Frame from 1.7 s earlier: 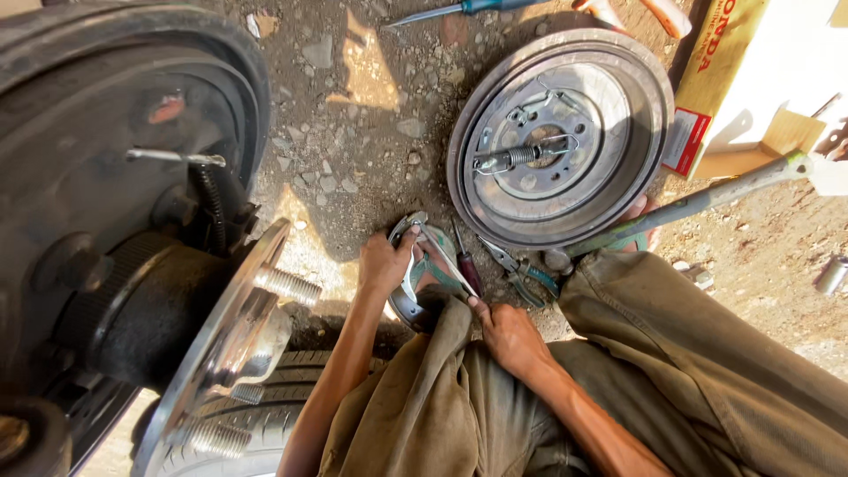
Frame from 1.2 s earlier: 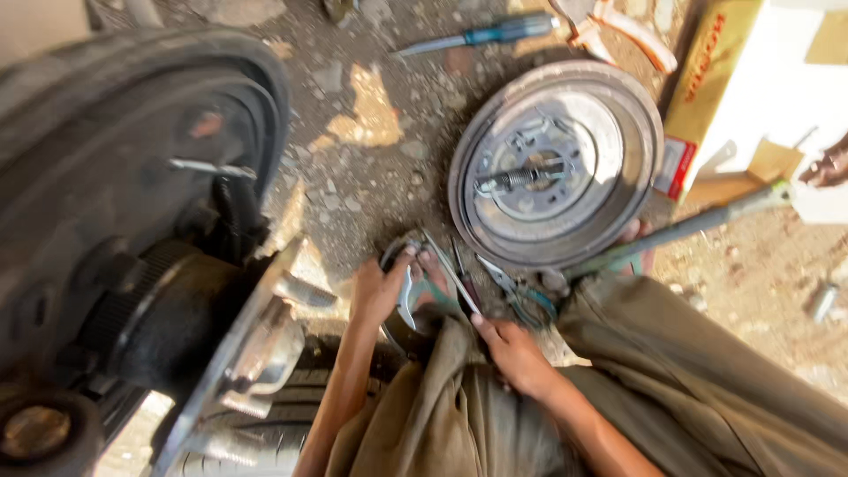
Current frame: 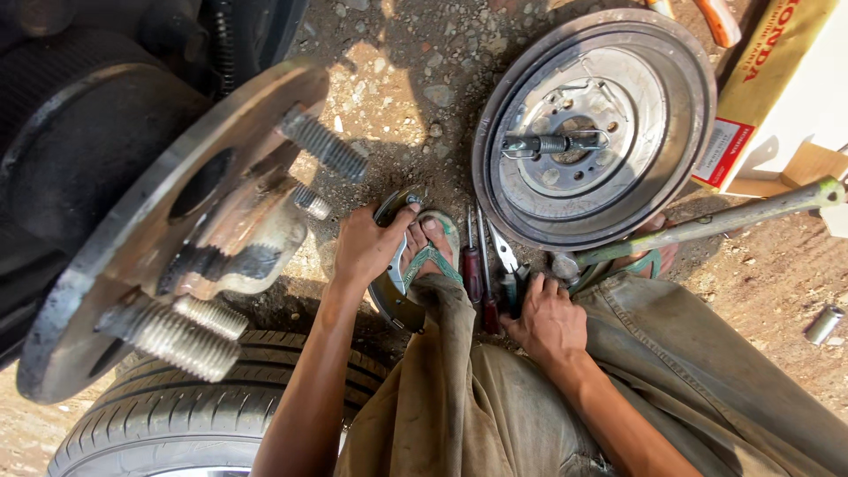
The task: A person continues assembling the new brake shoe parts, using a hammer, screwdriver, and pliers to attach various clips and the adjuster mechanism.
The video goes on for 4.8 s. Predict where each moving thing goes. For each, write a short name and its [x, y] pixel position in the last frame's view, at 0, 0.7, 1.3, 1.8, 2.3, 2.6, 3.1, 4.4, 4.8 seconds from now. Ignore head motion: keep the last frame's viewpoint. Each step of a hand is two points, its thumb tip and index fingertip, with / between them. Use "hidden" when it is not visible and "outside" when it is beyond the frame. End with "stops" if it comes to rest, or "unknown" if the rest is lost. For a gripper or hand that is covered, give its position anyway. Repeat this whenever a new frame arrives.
curved brake shoe with silver lever: [391, 265] [387, 271] [390, 267] [389, 256] [392, 264] [397, 264] [404, 246] [413, 254] [414, 260]
needle-nose pliers with teal handles: [511, 272] [511, 267] [500, 260] [500, 260] [500, 260] [503, 261] [500, 273] [473, 248] [464, 255]
left hand: [420, 222]/[405, 232] [431, 221]/[398, 233] [431, 221]/[397, 226] [427, 213]/[387, 237] [399, 240]/[374, 220] [412, 272]/[377, 233] [424, 273]/[389, 240] [429, 226]/[402, 211] [427, 223]/[409, 220]
right hand: [506, 326]/[543, 287] [509, 311]/[538, 278] [475, 329]/[503, 317] [492, 308]/[495, 321] [485, 316]/[509, 309] [507, 311]/[530, 291] [496, 309]/[528, 289] [527, 283]/[518, 268] [513, 298]/[509, 281]

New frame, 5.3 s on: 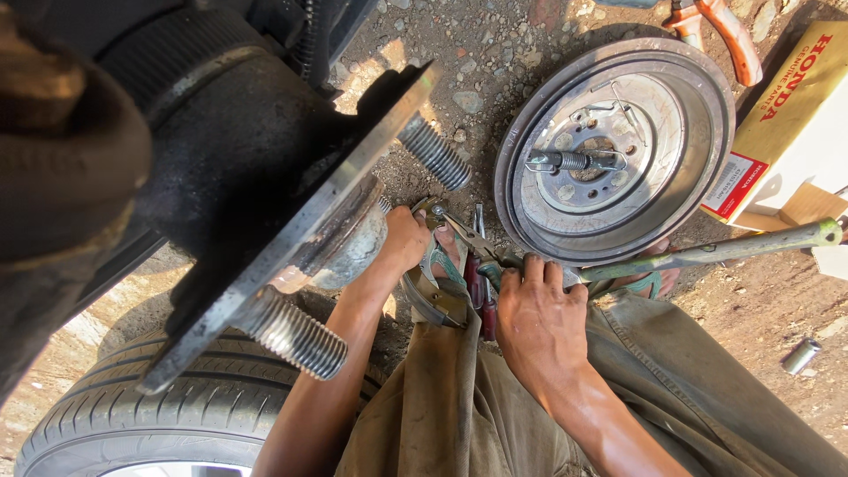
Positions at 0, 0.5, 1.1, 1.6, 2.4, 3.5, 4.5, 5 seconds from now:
curved brake shoe with silver lever: [421, 268] [417, 271] [410, 257] [404, 253] [407, 271] [426, 320] [434, 324] [426, 310]
needle-nose pliers with teal handles: [488, 260] [486, 254] [493, 234] [508, 237] [537, 309] [494, 319] [493, 330] [555, 333]
left hand: [434, 222]/[422, 235] [440, 231]/[421, 235] [442, 219]/[426, 216] [424, 207]/[420, 205] [355, 224]/[401, 227] [417, 265]/[424, 267] [431, 265]/[436, 284] [425, 267]/[423, 267]
right hand: [521, 310]/[518, 294] [519, 304]/[518, 293] [530, 278]/[527, 274] [542, 285]/[536, 287] [540, 379]/[527, 331] [490, 388]/[508, 338] [490, 394]/[505, 357] [551, 399]/[554, 348]

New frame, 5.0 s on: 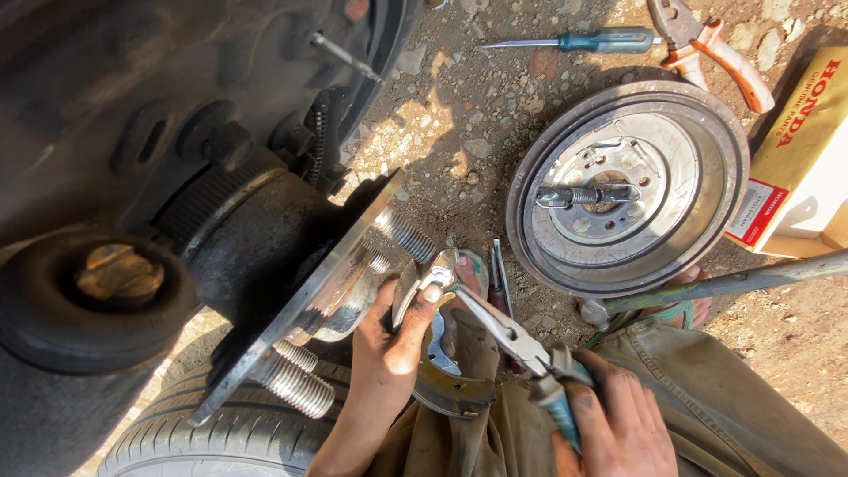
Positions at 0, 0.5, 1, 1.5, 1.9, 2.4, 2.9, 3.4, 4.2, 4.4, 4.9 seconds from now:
curved brake shoe with silver lever: [437, 342] [438, 349] [433, 343] [416, 307] [413, 284] stops
needle-nose pliers with teal handles: [541, 367] [557, 365] [602, 390] [527, 301] [480, 281] [485, 279] [484, 281] [483, 277] [482, 269] stops
left hand: [434, 302]/[434, 301] [472, 312]/[448, 274] [455, 312]/[442, 270] [436, 265]/[426, 236] [424, 257]/[399, 262] [437, 254]/[419, 249] [426, 251]/[410, 246] [428, 250]/[410, 245] [428, 252]/[415, 244] stops
right hand: [561, 431]/[561, 380] [564, 434]/[579, 378] [612, 444]/[607, 404] [554, 372]/[551, 324] [505, 333]/[506, 304] [509, 326]/[510, 297] [508, 328]/[510, 298] [507, 318]/[506, 290] [508, 308]/[506, 269] [512, 307]/[510, 274] [502, 302]/[512, 272]

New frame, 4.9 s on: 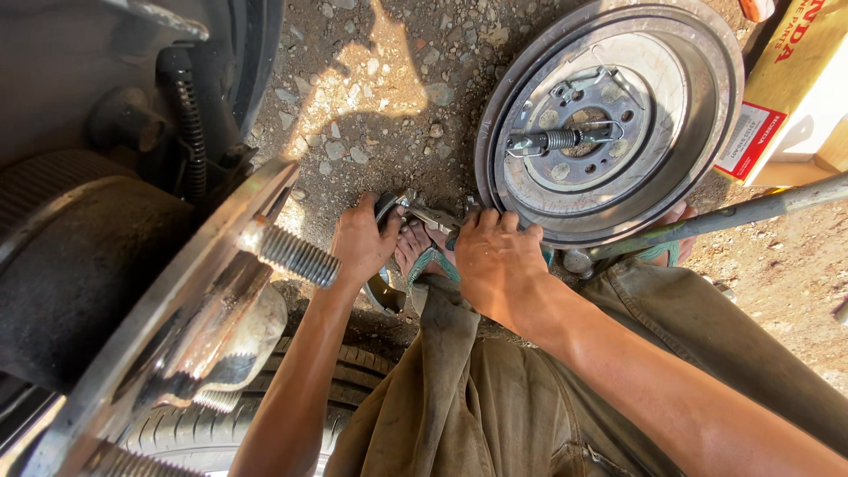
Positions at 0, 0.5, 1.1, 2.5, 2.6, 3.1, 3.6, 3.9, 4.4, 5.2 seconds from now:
curved brake shoe with silver lever: [384, 254] [380, 254] [376, 247] [396, 237] [401, 236] [388, 234] [396, 242] [389, 250] [343, 251] [363, 237]
long flat screwdriver with red handle: [475, 229] [475, 229] [475, 229] [475, 229] [475, 229] [532, 332] [545, 324] [545, 355] [545, 355] [524, 305]
needle-nose pliers with teal handles: [450, 232] [444, 238] [441, 239] [535, 264] stops
left hand: [400, 218]/[383, 213] [396, 225]/[382, 216] [400, 222]/[382, 209] [390, 201]/[389, 181] [389, 210]/[369, 194] [449, 300]/[405, 262] [385, 255]/[367, 254] [374, 255]/[371, 241] [345, 278]/[358, 274] [361, 273]/[370, 269]
right hand: [473, 272]/[482, 238] [480, 266]/[470, 240] [482, 274]/[464, 246] [548, 323]/[538, 305] [510, 322]/[532, 325] [532, 360]/[563, 356] [559, 340]/[571, 325] [393, 292]/[424, 249] [421, 235]/[419, 204] [537, 316]/[534, 311]

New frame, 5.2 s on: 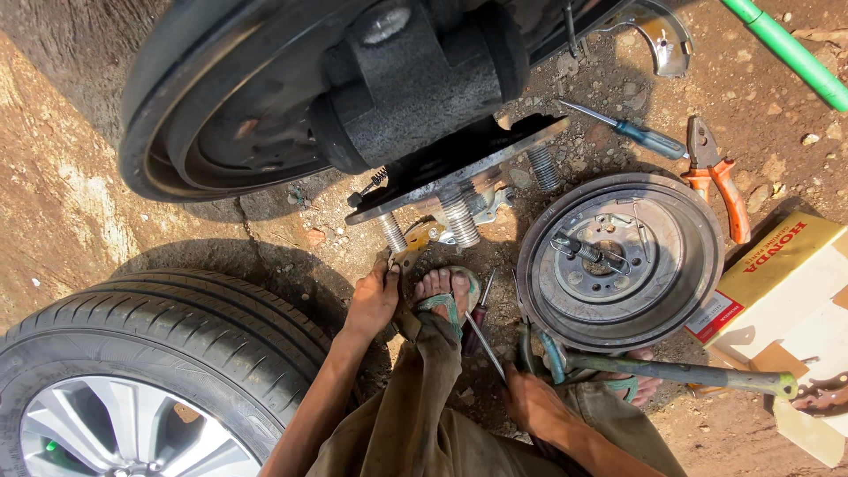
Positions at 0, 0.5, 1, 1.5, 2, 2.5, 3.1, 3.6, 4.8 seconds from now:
curved brake shoe with silver lever: [411, 249] [418, 258] [424, 263] [413, 265] [415, 264] [419, 291] [407, 282] [397, 284] [406, 287]
long flat screwdriver with red handle: [504, 375] [538, 351] [491, 319] [531, 308] [613, 379] [616, 393] [725, 448] [495, 378] [655, 336]
hammer with long green handle: [669, 372] [669, 372] [669, 372] [669, 372] [669, 372] [674, 386] [716, 455] [683, 405] [683, 405]
left hand: [395, 274]/[398, 278] [396, 305]/[399, 271] [398, 307]/[399, 280] [411, 304]/[410, 282] [404, 307]/[405, 307] [407, 330]/[396, 306] [399, 324]/[404, 301] [387, 328]/[385, 298] [403, 331]/[389, 295]
right hand: [506, 393]/[504, 390] [571, 402]/[545, 341] [531, 361]/[498, 323] [558, 363]/[554, 321] [626, 391]/[625, 365] [624, 400]/[630, 362] outside/[726, 472] [519, 389]/[512, 367] [633, 329]/[664, 333]

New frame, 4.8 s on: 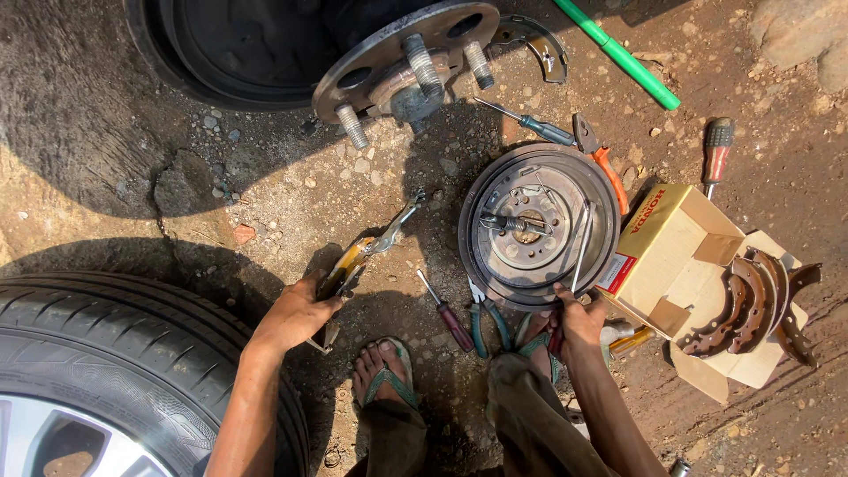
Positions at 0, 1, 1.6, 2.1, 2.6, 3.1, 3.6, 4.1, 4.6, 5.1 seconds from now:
curved brake shoe with silver lever: [351, 262] [345, 263] [344, 262] [350, 263] [366, 289] [376, 282] [361, 282] [345, 292] [381, 290] [382, 290]
long flat screwdriver with red handle: [574, 289] [468, 310] [465, 302] [633, 309] [637, 371] [623, 316] [543, 291] [445, 259] [447, 262] [447, 274]
needle-nose pliers with teal handles: [482, 311] [477, 289] [467, 287] [610, 303] [601, 348] [586, 335] hidden hidden hidden hidden
small screwdriver with dark red handle: [447, 314] [446, 312] [453, 294] [577, 298] [592, 359] hidden hidden hidden hidden hidden
round metal brake drum: [539, 227] [545, 182] stops
left hand: [352, 304]/[333, 276] [340, 305]/[328, 304] [338, 308]/[327, 289] [353, 303]/[339, 305] [354, 327]/[358, 297] [370, 315]/[372, 315] [361, 289]/[361, 285] [370, 311]/[374, 315] [440, 342]/[419, 320] [438, 339]/[419, 320]
right hand: [556, 289]/[580, 293] [456, 353]/[491, 322] [477, 347]/[484, 308] [586, 360]/[609, 342] [603, 403]/[617, 394] [608, 333]/[620, 356] unknown

